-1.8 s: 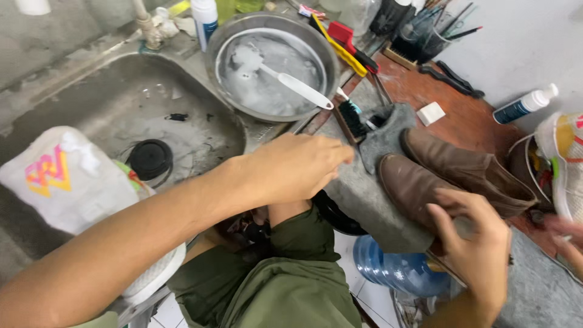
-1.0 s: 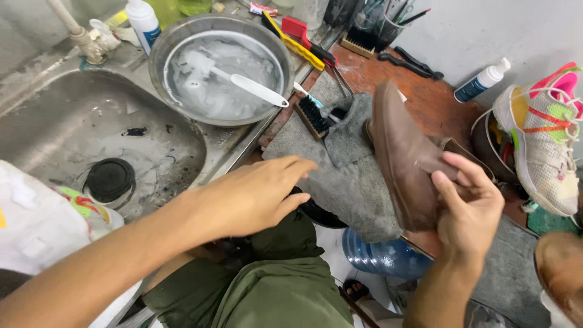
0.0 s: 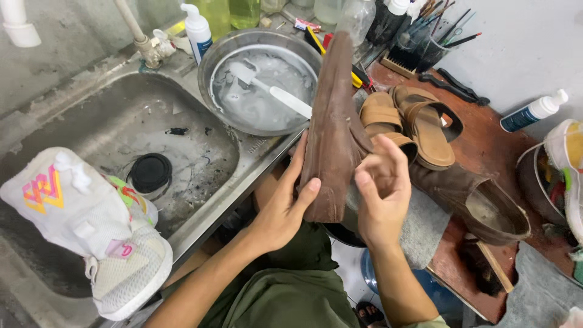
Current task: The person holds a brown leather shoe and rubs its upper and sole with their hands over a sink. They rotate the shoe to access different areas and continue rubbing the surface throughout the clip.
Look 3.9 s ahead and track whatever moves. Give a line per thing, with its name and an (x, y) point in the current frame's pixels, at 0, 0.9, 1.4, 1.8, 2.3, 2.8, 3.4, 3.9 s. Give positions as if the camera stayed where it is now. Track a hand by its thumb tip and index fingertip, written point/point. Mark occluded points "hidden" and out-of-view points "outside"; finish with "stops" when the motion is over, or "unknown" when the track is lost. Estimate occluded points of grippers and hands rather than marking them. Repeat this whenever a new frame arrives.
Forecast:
brown leather shoe: (334, 132) (332, 122) (314, 109) (275, 99) (247, 92) (190, 100) (160, 104) (181, 97)
left hand: (318, 184)/(308, 138) (290, 169)/(297, 130) (285, 167)/(280, 119) (247, 154)/(241, 116) (222, 147)/(210, 111) (156, 137)/(155, 107) (214, 145)/(191, 124) (203, 142)/(187, 126)
right hand: (359, 174)/(384, 139) (322, 175)/(345, 141) (305, 158)/(328, 135) (264, 153)/(293, 114) (243, 150)/(271, 108) (236, 167)/(260, 120) (243, 152)/(233, 123) (244, 154)/(241, 132)

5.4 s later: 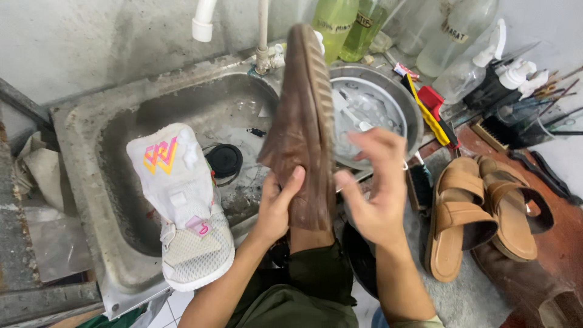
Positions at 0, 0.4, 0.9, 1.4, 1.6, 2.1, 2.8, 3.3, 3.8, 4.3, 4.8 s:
brown leather shoe: (302, 132) (320, 136) (334, 144) (329, 142) (316, 136) (303, 128) (283, 129) (288, 132) (306, 114) (312, 110) (317, 129)
left hand: (304, 171)/(312, 163) (324, 187)/(319, 161) (335, 197)/(335, 172) (328, 189)/(324, 164) (320, 178)/(321, 162) (308, 169)/(308, 179) (284, 177)/(266, 144) (291, 176)/(274, 154) (295, 170)/(281, 173) (290, 170)/(268, 135) (308, 189)/(258, 122)
right hand: (338, 175)/(352, 138) (338, 179)/(355, 141) (362, 166)/(361, 154) (356, 165)/(352, 163) (335, 171)/(338, 138) (324, 179)/(332, 141) (299, 173)/(304, 139) (308, 168)/(305, 137) (300, 178)/(303, 146) (318, 165)/(311, 141) (346, 146)/(347, 120)

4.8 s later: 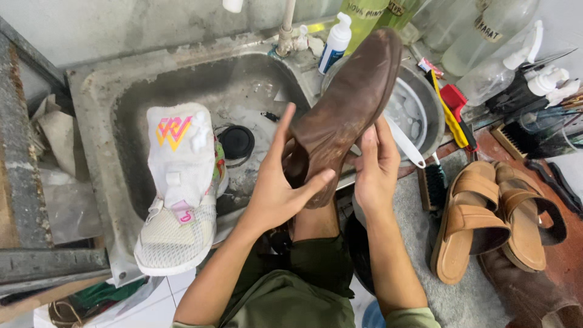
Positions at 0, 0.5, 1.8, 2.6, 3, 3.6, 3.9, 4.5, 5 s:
brown leather shoe: (344, 114) (327, 124) (324, 141) (313, 139) (316, 139) (316, 133) (305, 144) (297, 137) (292, 129)
left hand: (331, 174)/(287, 100) (332, 164)/(311, 103) (328, 163)/(322, 109) (319, 163)/(308, 104) (327, 169)/(317, 103) (328, 169)/(331, 81) (319, 171)/(318, 105) (324, 161)/(285, 99) (314, 148)/(272, 81)
right hand: (371, 135)/(373, 109) (360, 133)/(370, 89) (359, 150)/(356, 116) (342, 172)/(385, 97) (334, 178)/(353, 120) (347, 164)/(361, 101) (360, 156)/(383, 83) (330, 171)/(335, 140) (338, 151)/(332, 136)

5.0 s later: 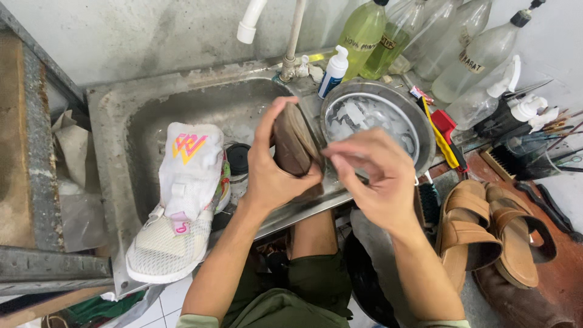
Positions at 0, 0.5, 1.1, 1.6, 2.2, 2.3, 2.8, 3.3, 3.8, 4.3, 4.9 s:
brown leather shoe: (296, 144) (298, 144) (310, 150) (326, 130) (348, 146) (350, 137) (332, 122) (346, 116) (385, 118) (380, 123) (370, 124)
left hand: (315, 162)/(280, 102) (318, 166)/(287, 111) (314, 165)/(289, 98) (315, 143)/(305, 135) (323, 184)/(302, 121) (325, 177)/(300, 127) (319, 170)/(282, 129) (325, 173)/(308, 133) (356, 161)/(349, 126) (367, 164)/(360, 126) (371, 166)/(336, 101)
right hand: (337, 163)/(332, 149) (330, 188)/(351, 122) (317, 182)/(336, 110) (315, 159)/(350, 111) (379, 145)/(404, 116) (388, 132)/(430, 99) (371, 143)/(424, 101) (327, 215)/(335, 169) (361, 191)/(370, 165) (361, 193)/(364, 172) (353, 197)/(363, 181)

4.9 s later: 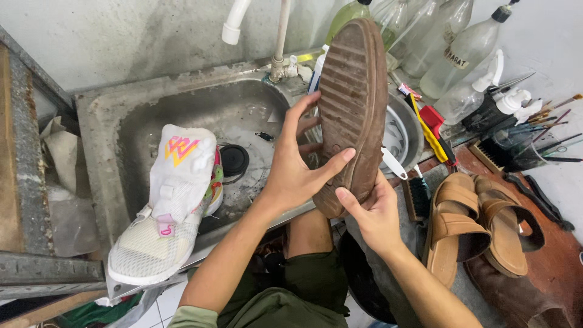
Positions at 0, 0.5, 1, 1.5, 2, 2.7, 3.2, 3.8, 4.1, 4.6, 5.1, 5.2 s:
brown leather shoe: (352, 118) (318, 137) (313, 139) (323, 143) (328, 145) (332, 144) (331, 142) (317, 140) (316, 139) (326, 139) (312, 137) (312, 139)
left hand: (352, 159)/(317, 96) (341, 158)/(307, 100) (313, 149)/(305, 111) (322, 159)/(316, 123) (325, 161)/(322, 125) (330, 170)/(322, 128) (332, 169)/(327, 125) (323, 161)/(316, 122) (319, 162)/(312, 122) (328, 168)/(321, 127) (318, 160)/(309, 121) (317, 161)/(308, 123)
right hand: (340, 191)/(349, 176) (352, 178)/(381, 145) (340, 165)/(379, 103) (333, 161)/(361, 98) (335, 165)/(363, 103) (348, 160)/(374, 107) (346, 161)/(368, 107) (338, 174)/(354, 116) (335, 176)/(351, 119) (335, 167)/(356, 118) (331, 172)/(359, 115) (340, 168)/(357, 121)

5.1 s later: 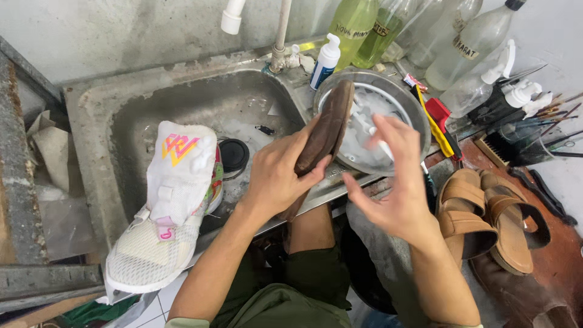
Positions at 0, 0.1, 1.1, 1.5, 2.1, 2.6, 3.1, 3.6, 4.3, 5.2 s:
brown leather shoe: (323, 138) (323, 140) (320, 137) (313, 138) (316, 136) (314, 138) (328, 145) (317, 136) (315, 138) (345, 153)
left hand: (329, 162)/(321, 121) (328, 164)/(320, 123) (328, 160)/(316, 120) (322, 160)/(306, 121) (324, 161)/(309, 120) (323, 162)/(306, 119) (335, 178)/(316, 134) (328, 161)/(308, 121) (325, 163)/(307, 124) (341, 191)/(339, 150)
right hand: (344, 176)/(378, 118) (354, 172)/(375, 124) (323, 178)/(364, 117) (356, 184)/(413, 128) (338, 184)/(382, 126) (323, 189)/(353, 129) (351, 167)/(394, 111) (396, 157)/(465, 128) (336, 171)/(350, 172) (347, 173)/(379, 104)

